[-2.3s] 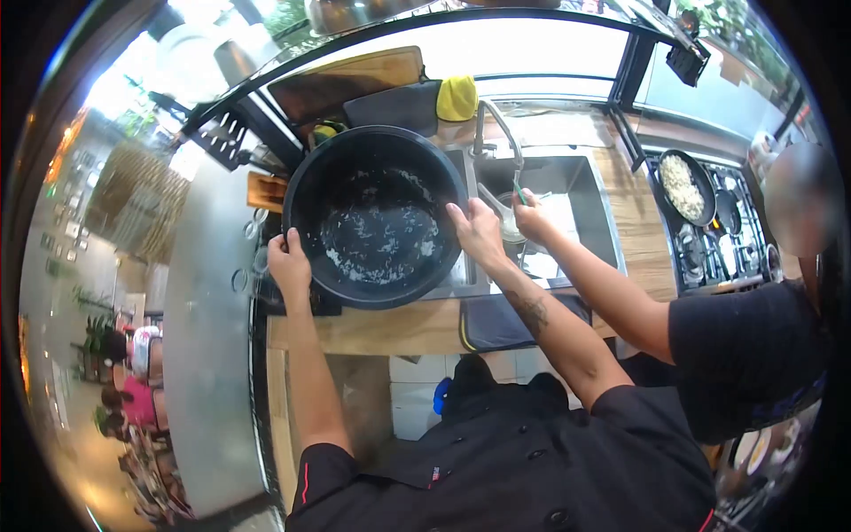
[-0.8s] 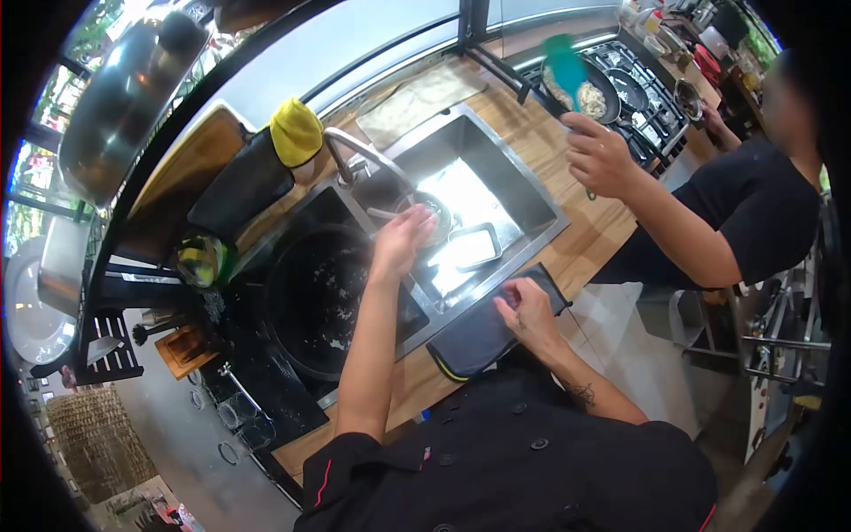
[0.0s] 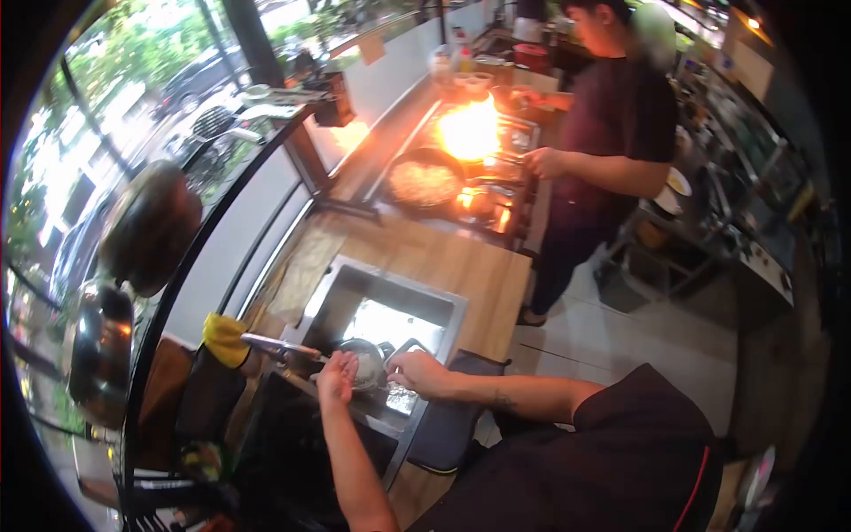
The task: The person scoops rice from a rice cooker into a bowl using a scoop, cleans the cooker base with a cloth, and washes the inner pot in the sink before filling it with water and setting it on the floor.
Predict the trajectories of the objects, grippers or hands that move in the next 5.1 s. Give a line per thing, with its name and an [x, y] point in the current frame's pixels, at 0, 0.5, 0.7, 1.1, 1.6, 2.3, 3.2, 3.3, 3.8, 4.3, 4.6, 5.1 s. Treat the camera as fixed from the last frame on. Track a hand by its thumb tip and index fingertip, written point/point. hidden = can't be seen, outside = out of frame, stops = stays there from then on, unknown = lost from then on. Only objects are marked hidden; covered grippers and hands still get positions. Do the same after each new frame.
gray cloth with yellow trim: [452, 415] [454, 415] [450, 372] [573, 333] [710, 341] hidden hidden hidden hidden hidden hidden hidden
left hand: [332, 351]/[341, 351] [384, 391]/[370, 384] [429, 382]/[419, 376] [580, 325]/[572, 326] [726, 333]/[720, 326] unknown
right hand: [388, 371]/[382, 360] [453, 414]/[462, 392] [465, 379]/[465, 370] [600, 327]/[588, 327] [711, 350]/[701, 357] unknown

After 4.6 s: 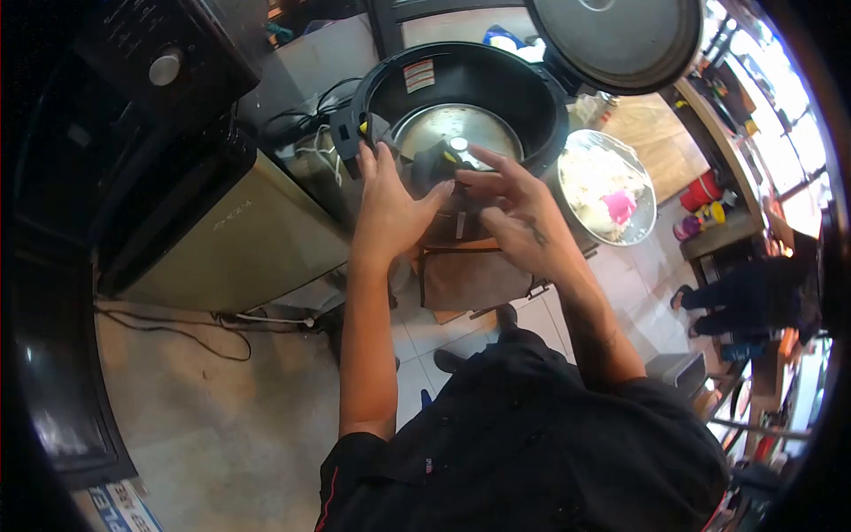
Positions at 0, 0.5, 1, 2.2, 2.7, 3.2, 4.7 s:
gray cloth with yellow trim: [419, 162] [423, 159] [410, 159] [344, 114] [381, 128] [437, 164] [481, 178]
left hand: [445, 187]/[377, 145] [450, 180]/[383, 141] [424, 177]/[379, 141] [333, 107]/[325, 106] [395, 145]/[373, 134] [453, 179]/[433, 161] [488, 186]/[469, 186]
right hand: [492, 216]/[474, 151] [504, 197]/[493, 162] [501, 193]/[494, 160] [502, 189]/[494, 158] [508, 195]/[496, 155] [516, 199]/[498, 153] [540, 202]/[513, 157]

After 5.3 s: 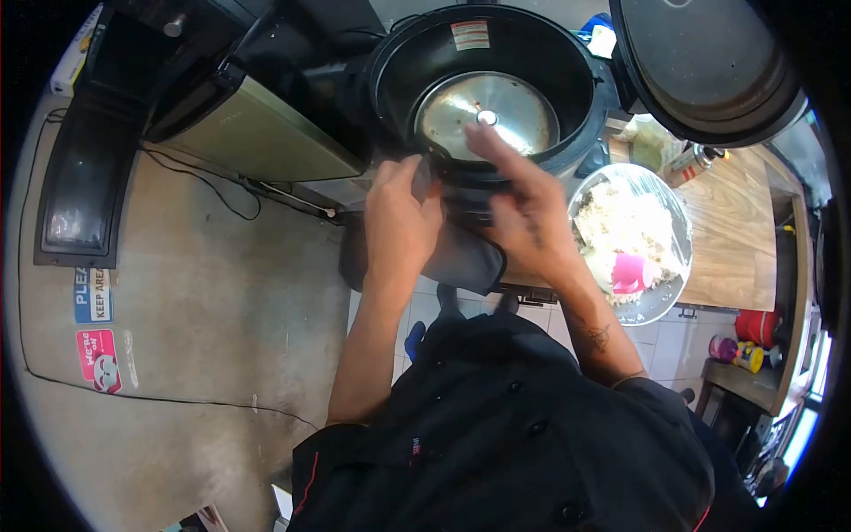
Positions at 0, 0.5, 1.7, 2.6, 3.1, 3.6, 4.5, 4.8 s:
gray cloth with yellow trim: [425, 180] [455, 172] [400, 200] [380, 153] [378, 135] [603, 34] outside [397, 23]
left hand: [433, 184]/[418, 158] [475, 173]/[473, 180] [384, 189]/[424, 179] [344, 146]/[353, 137] [338, 154]/[348, 150] [374, 95]/[345, 63] stops
right hand: [506, 201]/[484, 130] [495, 197]/[495, 173] [400, 193]/[398, 163] [367, 143]/[379, 132] [356, 124]/[368, 114] [592, 48]/[599, 49] outside [398, 26]/[388, 25]

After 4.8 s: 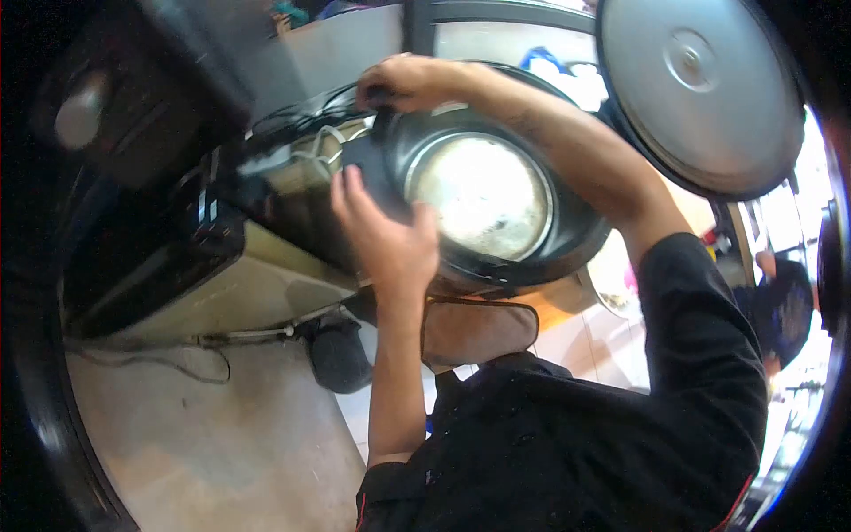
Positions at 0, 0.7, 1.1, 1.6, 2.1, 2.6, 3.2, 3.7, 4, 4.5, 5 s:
gray cloth with yellow trim: [379, 97] [494, 402] [715, 385] [744, 309] [764, 263] [766, 203] [760, 201] [766, 203] [767, 202] [766, 201] [760, 200]
left hand: [416, 199]/[352, 168] [415, 328]/[397, 312] [667, 371]/[671, 357] [716, 287]/[717, 279] [758, 246]/[756, 244] [761, 199]/[759, 203] [754, 206]/[752, 210] [762, 204]/[760, 204] [763, 205]/[760, 204] [762, 204]/[760, 205] [756, 198]/[755, 202]
right hand: [383, 102]/[365, 100] [528, 443]/[515, 440] [711, 370]/[706, 361] [741, 307]/[737, 302] [762, 270]/[761, 265] [760, 207]/[760, 203] [759, 201]/[757, 208] [760, 200]/[757, 204] [766, 204]/[764, 206] [764, 202]/[762, 202] [761, 208]/[755, 202]

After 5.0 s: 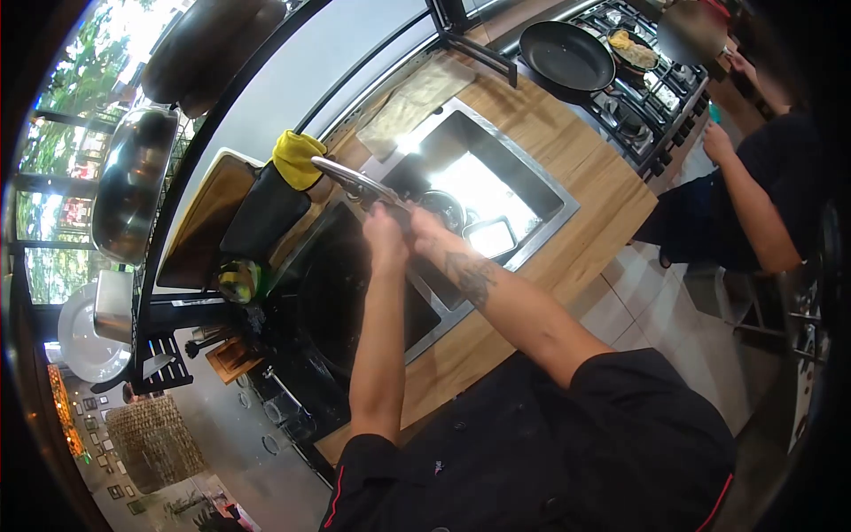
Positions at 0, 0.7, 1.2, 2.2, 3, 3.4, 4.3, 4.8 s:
gray cloth with yellow trim: [403, 226] [403, 226] [420, 227] [419, 250] [543, 145] [544, 133] stops
curved chrome faucet spout: [352, 178] [352, 178] [352, 178] [352, 178] [352, 178] [352, 178] [295, 206] [297, 203]
left hand: [377, 199]/[388, 196] [388, 204]/[399, 202] [401, 195]/[427, 202] [442, 207]/[437, 221] [434, 251]/[436, 250] [348, 337]/[352, 338] [334, 321]/[322, 319] [413, 286]/[406, 268]
right hand: [410, 185]/[392, 201] [402, 201]/[397, 200] [405, 201]/[408, 223] [424, 271]/[426, 272] [529, 139]/[522, 137] [382, 168]/[401, 175] [272, 257]/[294, 253] [273, 258]/[294, 254]

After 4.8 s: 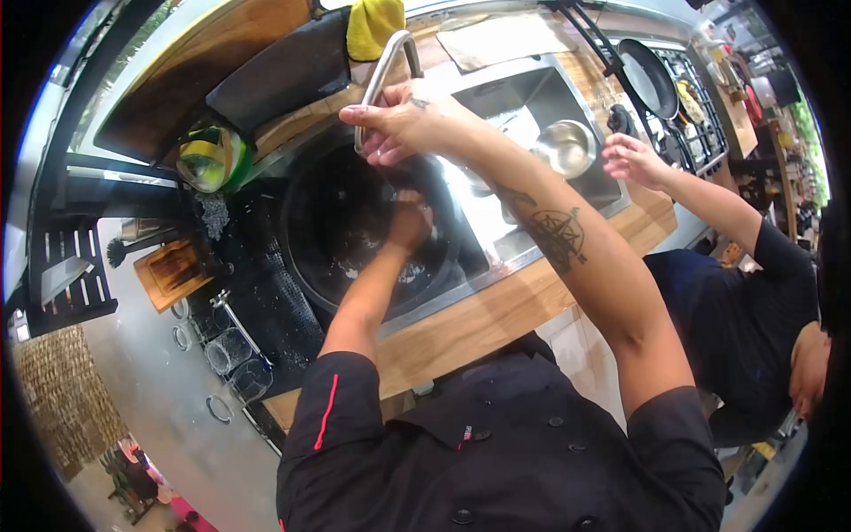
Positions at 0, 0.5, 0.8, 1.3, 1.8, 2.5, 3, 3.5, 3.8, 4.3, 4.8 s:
large black inner pot: [366, 233] [366, 233] [366, 233] [366, 233] [366, 233] [366, 233] [366, 233] [365, 225] [359, 228] [342, 228] [358, 233]
curved chrome faucet spout: [384, 64] [377, 73] [380, 75] [388, 53] [377, 64] [366, 63] [362, 58] [376, 58] [375, 61] [396, 61] [417, 69]
left hand: [426, 222]/[419, 200] [394, 203]/[376, 181] [399, 276]/[419, 256] [421, 229]/[417, 205] [426, 204]/[410, 182] [405, 133]/[420, 140] [359, 131]/[377, 122] [295, 207]/[271, 212] [279, 213]/[267, 214] [335, 261]/[328, 252] [386, 294]/[387, 287]
right hand: [346, 116]/[363, 125] [345, 119]/[363, 129] [344, 117]/[363, 131] [344, 122]/[362, 133] [331, 117]/[354, 139] [320, 113]/[344, 131] [310, 106]/[329, 123] [321, 111]/[341, 129] [329, 118]/[345, 130] [354, 124]/[372, 137] [387, 124]/[394, 133]

